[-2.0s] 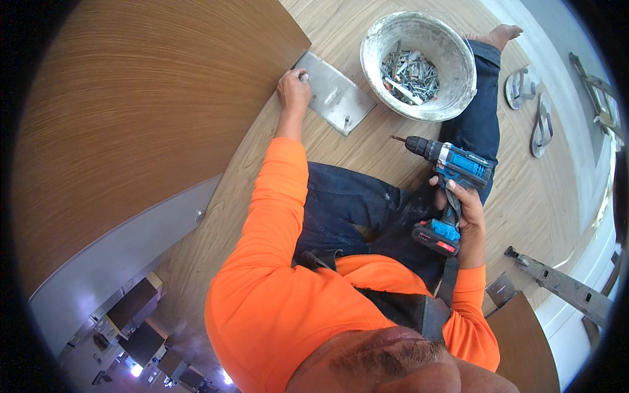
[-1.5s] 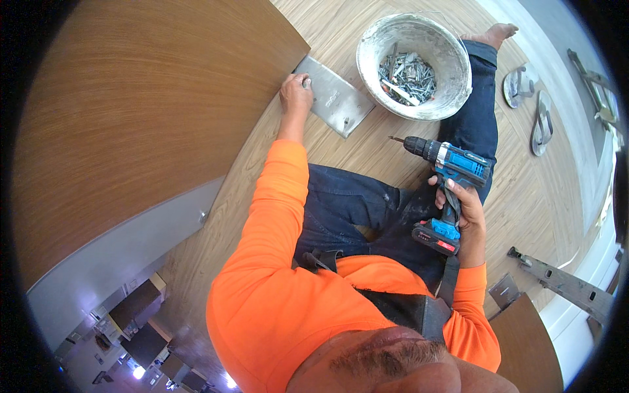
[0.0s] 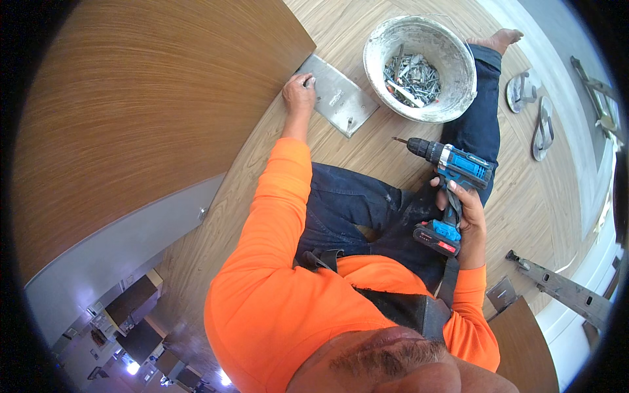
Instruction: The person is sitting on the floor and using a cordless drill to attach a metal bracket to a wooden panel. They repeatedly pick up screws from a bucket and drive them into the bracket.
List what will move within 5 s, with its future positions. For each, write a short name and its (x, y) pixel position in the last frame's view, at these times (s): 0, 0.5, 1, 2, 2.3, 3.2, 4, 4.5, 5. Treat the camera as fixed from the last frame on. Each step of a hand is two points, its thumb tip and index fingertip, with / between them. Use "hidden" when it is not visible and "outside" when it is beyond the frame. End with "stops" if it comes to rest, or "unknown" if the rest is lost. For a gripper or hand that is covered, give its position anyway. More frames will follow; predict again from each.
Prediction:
blue and black cordless drill: (456, 176) (457, 177) (457, 176) (455, 176) (453, 175) (454, 177) (449, 174) (428, 161) (423, 157)
small silver screw: (310, 83) (309, 82) (309, 82) (306, 75) (381, 62) hidden hidden hidden hidden
left hand: (312, 79)/(309, 75) (309, 77)/(307, 70) (310, 79)/(307, 75) (317, 63)/(311, 60) (399, 59)/(400, 51) (411, 74)/(409, 72) (373, 123)/(378, 120) (373, 129)/(375, 125) (372, 126)/(374, 124)
right hand: (450, 182)/(444, 169) (451, 183)/(443, 169) (451, 183)/(443, 170) (449, 183)/(441, 170) (447, 183)/(439, 171) (447, 189)/(437, 171) (446, 175)/(436, 165) (413, 165)/(415, 160) (408, 161)/(411, 155)

